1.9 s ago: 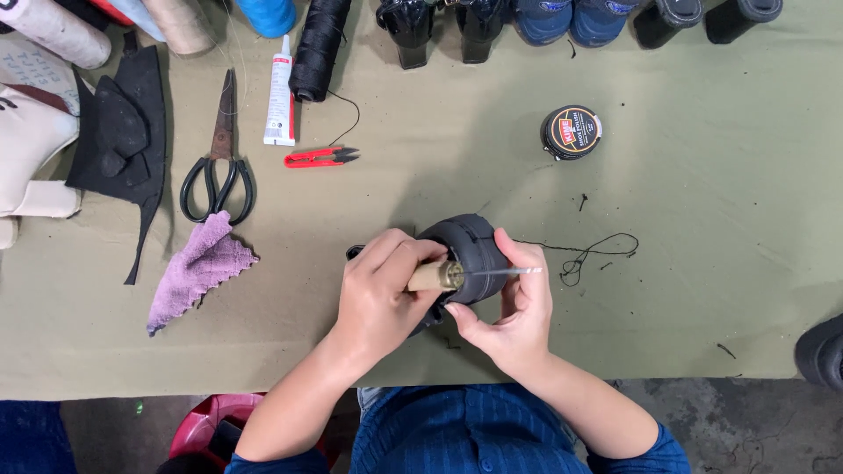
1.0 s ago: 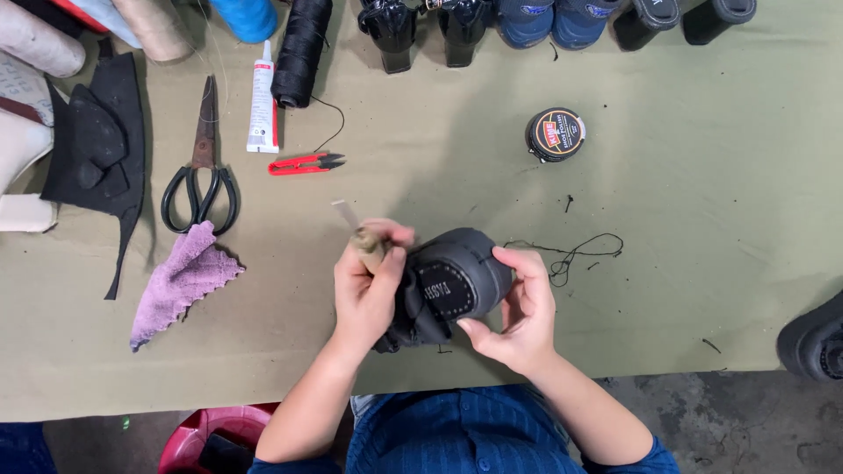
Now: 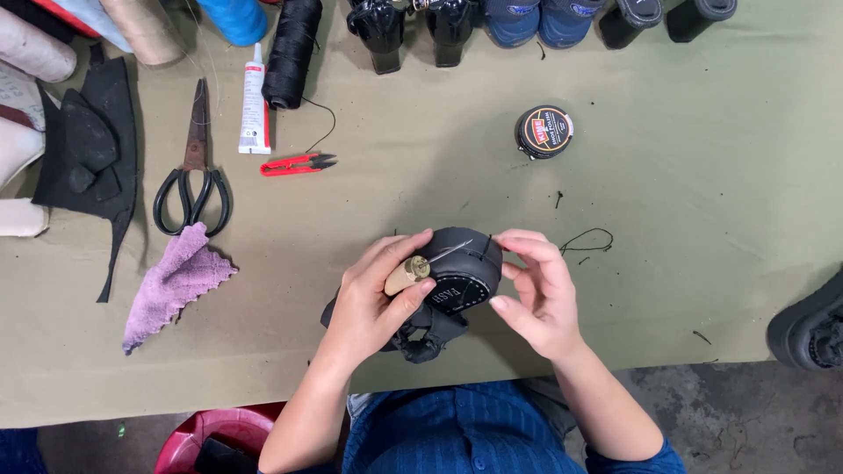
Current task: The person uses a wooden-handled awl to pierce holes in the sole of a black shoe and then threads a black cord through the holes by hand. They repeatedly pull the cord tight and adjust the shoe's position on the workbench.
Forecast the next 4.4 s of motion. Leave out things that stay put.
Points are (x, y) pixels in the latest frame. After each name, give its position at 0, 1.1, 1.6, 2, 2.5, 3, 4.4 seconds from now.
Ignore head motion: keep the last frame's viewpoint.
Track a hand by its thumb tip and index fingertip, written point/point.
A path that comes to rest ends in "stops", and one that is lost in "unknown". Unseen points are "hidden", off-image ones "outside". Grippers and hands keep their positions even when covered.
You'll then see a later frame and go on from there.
black platform sandal: (441, 283) (450, 288) (447, 282) (446, 280) (445, 275) (440, 275) (485, 232)
wooden-handled awl: (416, 269) (437, 281) (430, 273) (430, 269) (422, 261) (414, 261) (405, 238)
black stitching cord: (574, 244) (589, 235) (592, 232) (592, 232) (605, 233) (512, 231) hidden
left hand: (430, 278)/(428, 231) (450, 290)/(439, 245) (447, 284)/(432, 239) (446, 279)/(431, 234) (439, 273)/(424, 229) (433, 272)/(418, 232) (431, 247)/(420, 199)
right hand: (493, 296)/(507, 243) (507, 259)/(508, 274) (505, 256)/(501, 261) (499, 250)/(497, 263) (511, 235)/(508, 241) (531, 218)/(520, 222) (490, 261)/(512, 203)

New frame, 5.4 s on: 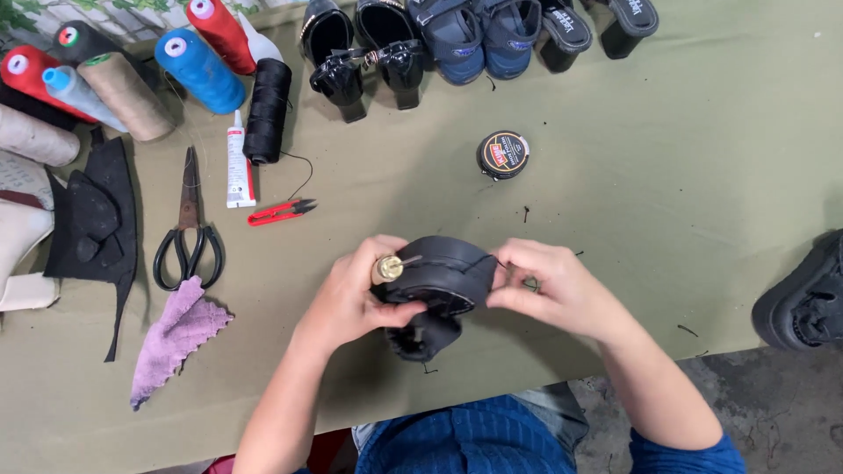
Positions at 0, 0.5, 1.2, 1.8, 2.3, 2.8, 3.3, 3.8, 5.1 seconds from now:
black platform sandal: (437, 286) (440, 305) (436, 297) (438, 291) (446, 290) (442, 288) (434, 283) stops
wooden-handled awl: (389, 267) (403, 291) (397, 293) (406, 288) (424, 290) (420, 289) (403, 284) (420, 287) (409, 281)
black stitching cord: (482, 261) hidden hidden (484, 253) (497, 269) (484, 250) (516, 235) (521, 204) (502, 216)
left hand: (429, 309)/(392, 267) (438, 319)/(406, 286) (425, 311)/(397, 283) (427, 303)/(401, 280) (439, 301)/(410, 283) (434, 301)/(405, 282) (421, 297)/(391, 277) (434, 299)/(403, 279) (426, 295)/(397, 274)
right hand: (486, 297)/(492, 281) (540, 252)/(521, 287) (555, 210)/(533, 241) (494, 273)/(489, 271) (493, 257)/(491, 271) (491, 256)/(489, 259) (560, 197)/(555, 205) (477, 254)/(477, 258) (501, 245)/(504, 184)

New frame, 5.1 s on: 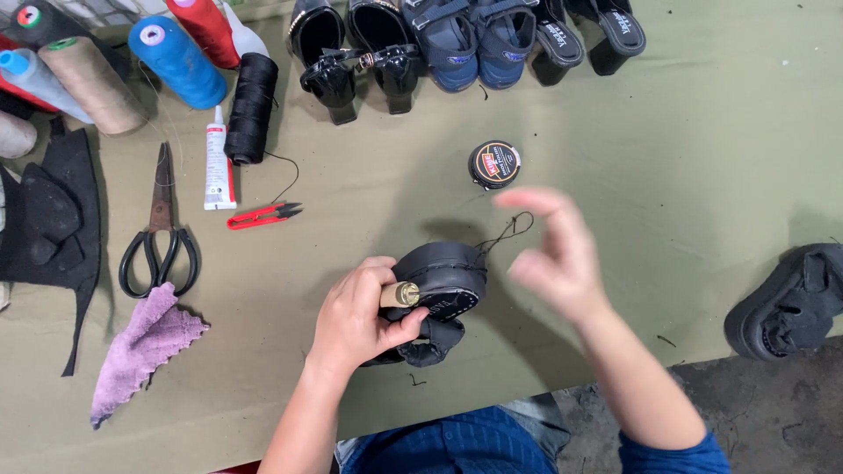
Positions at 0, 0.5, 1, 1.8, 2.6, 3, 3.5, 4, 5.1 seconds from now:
black platform sandal: (435, 294) (433, 315) (430, 313) (401, 337) (411, 345) (409, 351) (411, 341) (398, 338) (389, 322)
wooden-handled awl: (406, 294) (395, 314) (390, 313) (338, 321) (363, 339) (365, 348) (369, 319) (373, 313) (341, 303)
black stitching cord: (507, 230) (510, 238) (494, 289) (477, 262) stops
left hand: (423, 309)/(393, 286) (422, 331)/(390, 302) (416, 329)/(385, 302) (352, 344)/(267, 335) (373, 353)/(295, 348) (376, 361)/(295, 357) (375, 336)/(343, 319) (343, 296)/(378, 291) (263, 300)/(339, 277)
right hand: (507, 261)/(508, 198) (495, 281)/(486, 286) (479, 257)/(462, 270) (422, 357)/(405, 279) (434, 365)/(409, 287) (427, 374)/(407, 294) (423, 368)/(411, 280) (425, 356)/(410, 277) (445, 297)/(407, 256)

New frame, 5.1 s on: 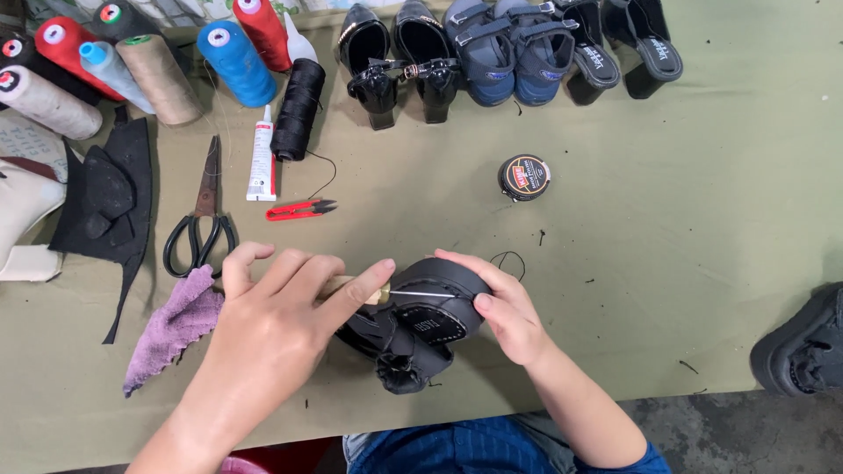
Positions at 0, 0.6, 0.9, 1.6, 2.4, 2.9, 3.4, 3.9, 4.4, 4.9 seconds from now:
black platform sandal: (419, 316) (420, 335) (420, 337) (418, 336) (418, 327) (427, 331) (432, 327) (439, 331) (440, 334) (433, 339)
wooden-handled awl: (379, 291) (379, 304) (378, 305) (379, 314) (374, 288) (422, 303) (417, 305) (431, 298) (450, 295) (453, 306)
black stitching cord: (507, 262) (507, 262) (507, 262) (507, 262) (510, 265) (509, 264) (498, 261) (470, 268) (465, 271) (459, 273)
left hand: (308, 282)/(380, 266) (323, 297)/(376, 275) (323, 291)/(379, 274) (302, 306)/(378, 281) (319, 289)/(370, 257) (434, 328)/(434, 259) (445, 321)/(443, 256) (450, 318)/(455, 262) (435, 293)/(450, 290) (431, 302)/(448, 309)
right hand: (475, 296)/(439, 255) (492, 290)/(442, 276) (494, 298)/(453, 279) (471, 312)/(455, 283) (479, 299)/(469, 292) (481, 295)/(473, 297) (482, 294)/(478, 290) (498, 270)/(483, 283) (498, 273)/(486, 280) (488, 278)/(475, 284)

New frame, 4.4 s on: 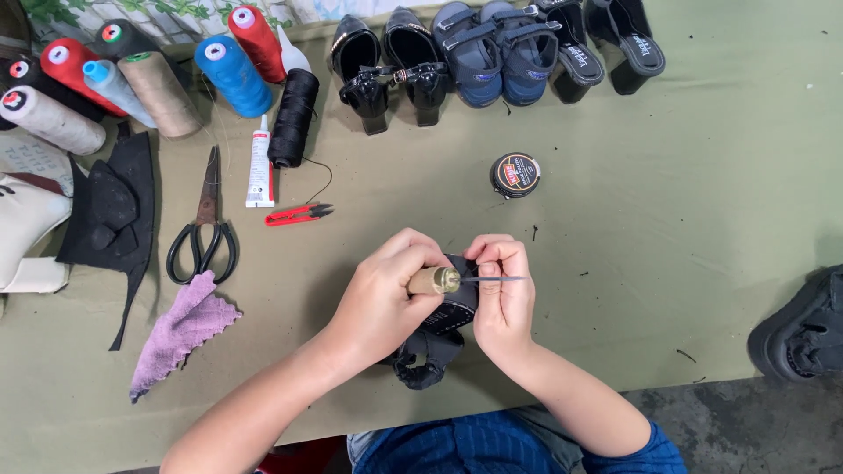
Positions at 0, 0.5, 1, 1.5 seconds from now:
wooden-handled awl: (445, 280) (448, 290) (439, 270) (432, 265)
black stitching cord: (460, 258) (453, 259) (517, 260) (453, 262)
left hand: (431, 280)/(445, 275) (427, 287)/(444, 293) (430, 276)/(425, 270) (418, 283)/(426, 276)
right hand: (491, 258)/(480, 266) (481, 262)/(470, 270) (478, 262)/(467, 269) (471, 260)/(479, 253)

